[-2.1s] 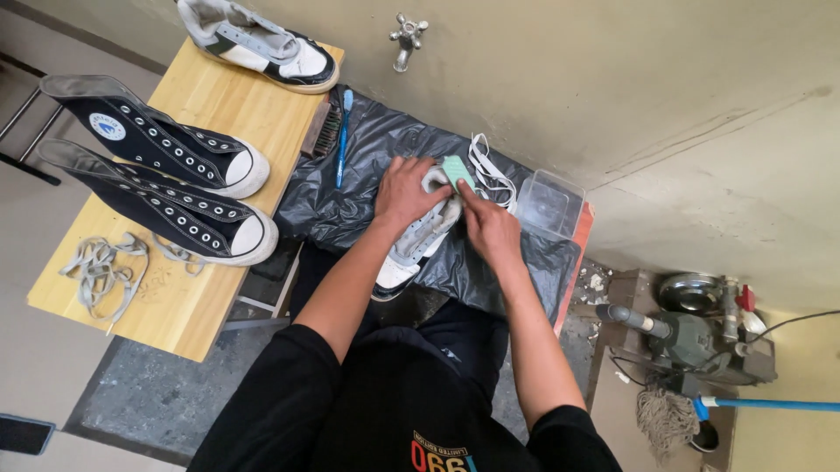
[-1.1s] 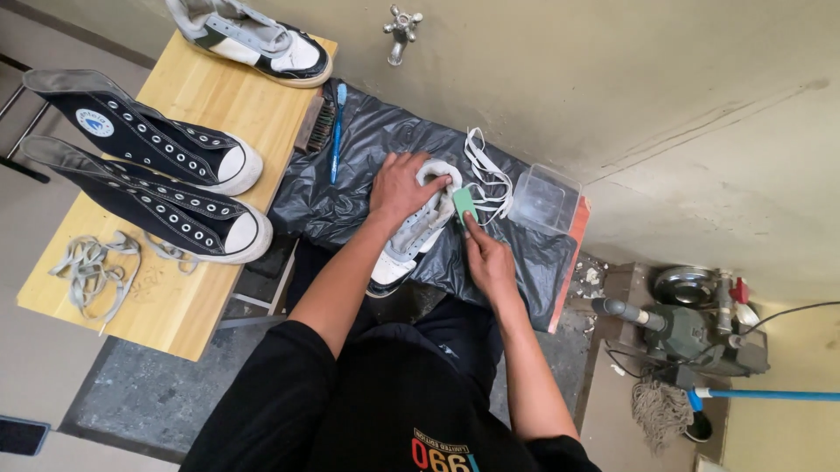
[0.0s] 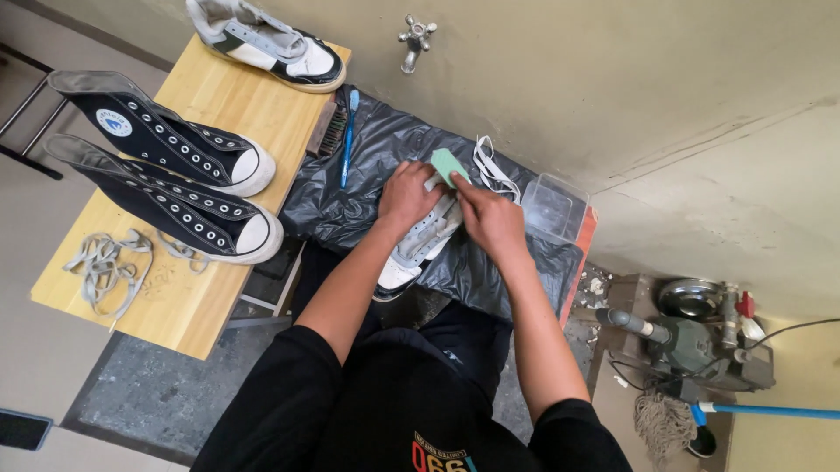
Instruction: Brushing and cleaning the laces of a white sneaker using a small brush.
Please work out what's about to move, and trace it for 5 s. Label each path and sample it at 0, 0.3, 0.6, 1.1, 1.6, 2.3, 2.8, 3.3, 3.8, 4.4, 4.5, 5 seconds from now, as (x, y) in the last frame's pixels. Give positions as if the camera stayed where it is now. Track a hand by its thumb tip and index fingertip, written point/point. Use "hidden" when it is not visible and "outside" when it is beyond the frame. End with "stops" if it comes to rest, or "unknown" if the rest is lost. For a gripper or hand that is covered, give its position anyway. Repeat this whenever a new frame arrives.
small green scrub brush: (450, 169) (466, 190) (475, 192) (465, 194) (456, 165) (468, 170) (476, 221) (456, 177) (457, 167) (497, 194) (490, 172) (464, 190)
right hand: (459, 198)/(449, 176) (483, 223)/(469, 201) (488, 223)/(478, 198) (471, 227)/(465, 201) (463, 195)/(454, 171) (475, 200)/(469, 176) (483, 251)/(476, 226) (468, 210)/(456, 185) (468, 199)/(458, 174) (503, 221)/(498, 196) (495, 198)/(504, 162) (474, 222)/(466, 198)

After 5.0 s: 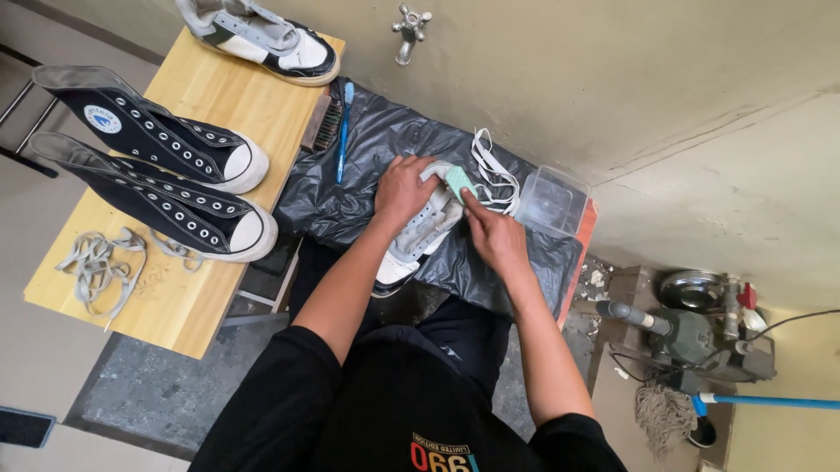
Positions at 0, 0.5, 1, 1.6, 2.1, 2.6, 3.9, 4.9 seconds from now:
small green scrub brush: (461, 185) (450, 140) (454, 182) (430, 156) (490, 166) (459, 169) (456, 151) (462, 195)
left hand: (436, 177)/(434, 160) (439, 176)/(429, 163) (436, 177)/(427, 166) (437, 179)/(421, 172) (439, 179)/(420, 170) (435, 179)/(420, 169) (447, 176)/(433, 160) (440, 171)/(435, 161)
right hand: (471, 217)/(463, 193) (470, 171)/(460, 138) (468, 208)/(459, 189) (445, 173)/(438, 160) (508, 181)/(499, 165) (471, 189)/(467, 172) (468, 176)/(462, 153) (464, 230)/(460, 201)

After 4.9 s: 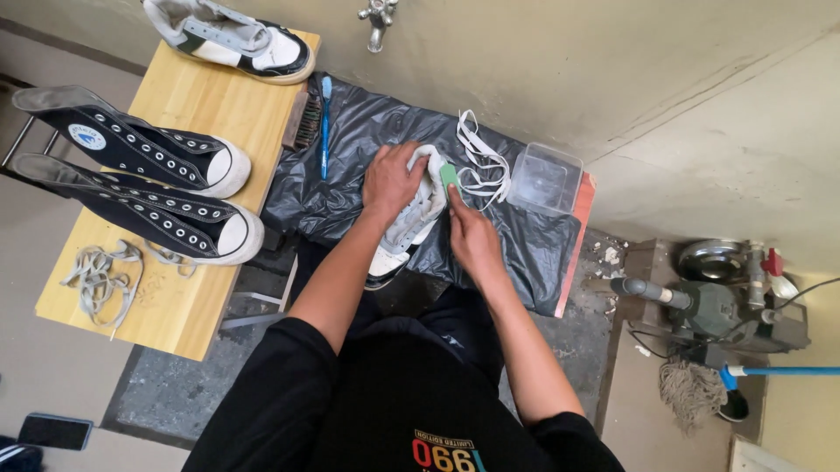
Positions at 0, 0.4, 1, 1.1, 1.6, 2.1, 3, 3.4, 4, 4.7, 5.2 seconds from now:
small green scrub brush: (449, 181) (460, 204) (439, 148) (444, 167) (443, 143) (461, 210) (457, 148) (444, 175) (442, 146) (443, 138) (445, 185)
right hand: (454, 216)/(448, 187) (472, 222)/(461, 206) (449, 183)/(441, 155) (454, 204)/(444, 175) (454, 172)/(445, 145) (474, 231)/(462, 211) (468, 181)/(461, 152) (459, 212)/(445, 183) (453, 180)/(443, 151) (458, 169)/(447, 144) (461, 222)/(444, 194)

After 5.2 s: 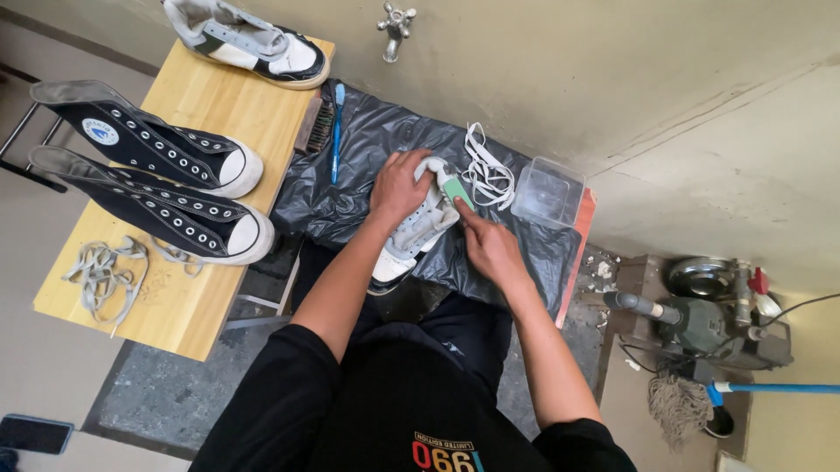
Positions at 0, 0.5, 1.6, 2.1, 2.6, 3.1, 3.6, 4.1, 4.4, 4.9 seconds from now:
white and black low-top sneaker: (413, 226) (416, 228) (446, 167) (443, 168) (439, 168) (444, 167) (455, 171) stops
small green scrub brush: (455, 194) (492, 188) (498, 280) (486, 191) (470, 223) (482, 173) (485, 236) (478, 197) (475, 242) (482, 209)
left hand: (428, 172)/(430, 153) (456, 171)/(431, 190) (442, 224)/(450, 218) (474, 221)/(467, 209) (456, 209)/(457, 214) (460, 183)/(458, 186) (460, 180)/(465, 208) (460, 179)/(463, 205) (466, 182)/(466, 190) (466, 195)/(458, 199)
right hand: (470, 231)/(454, 203) (497, 206)/(511, 176) (501, 302)/(502, 283) (491, 212)/(490, 188) (465, 255)/(470, 223) (483, 203)/(481, 174) (495, 262)/(489, 231) (483, 231)/(473, 201) (484, 275)/(475, 240) (484, 246)/(480, 214)

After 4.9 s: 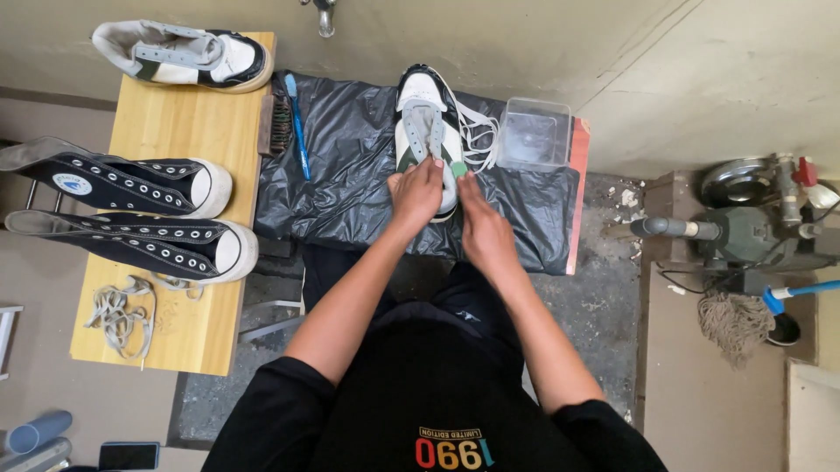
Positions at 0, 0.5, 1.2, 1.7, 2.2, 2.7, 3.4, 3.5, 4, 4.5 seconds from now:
small green scrub brush: (458, 172) (469, 163) (464, 155) (468, 194) (456, 189) (446, 133) (455, 132) (445, 139) (459, 215) (461, 181)
right hand: (469, 210)/(457, 178) (474, 198)/(469, 164) (470, 191)/(464, 157) (476, 230)/(467, 196) (469, 232)/(454, 197) (460, 171)/(442, 138) (470, 171)/(453, 139) (460, 177)/(441, 147) (474, 244)/(459, 212) (471, 221)/(458, 187)

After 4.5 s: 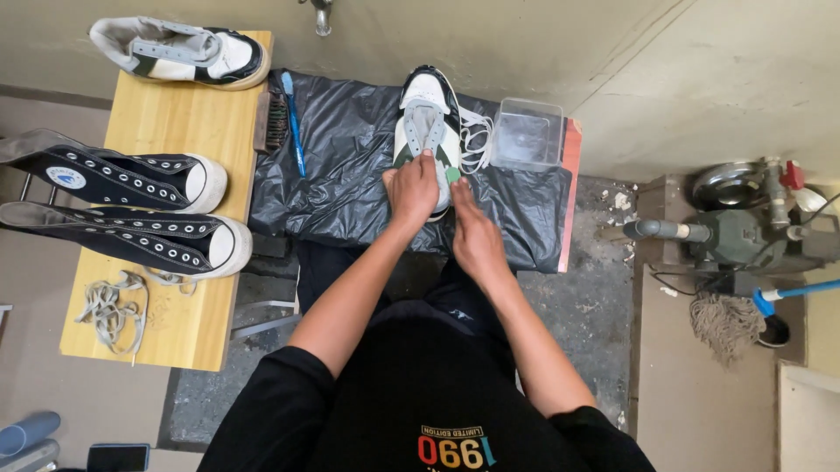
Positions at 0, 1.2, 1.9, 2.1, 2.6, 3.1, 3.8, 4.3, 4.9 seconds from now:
white and black low-top sneaker: (427, 142) (427, 143) (416, 140) (410, 139) (414, 136) (407, 136) (405, 138) (376, 157) (376, 154)
small green scrub brush: (453, 177) (469, 178) (442, 193) (452, 184) (446, 188) (418, 136) (476, 203) (424, 124) (386, 183)
left hand: (428, 151)/(434, 176) (428, 159)/(435, 153) (431, 213)/(430, 200) (438, 208)/(435, 191) (434, 212)/(434, 193) (440, 205)/(431, 194) (426, 206)/(417, 184) (383, 202)/(363, 181) (366, 186)/(356, 177)
right hand: (462, 217)/(450, 183) (476, 209)/(472, 177) (438, 236)/(437, 199) (458, 220)/(454, 185) (447, 232)/(442, 195) (444, 171)/(417, 145) (487, 228)/(480, 198) (434, 157)/(424, 127) (412, 216)/(387, 188)

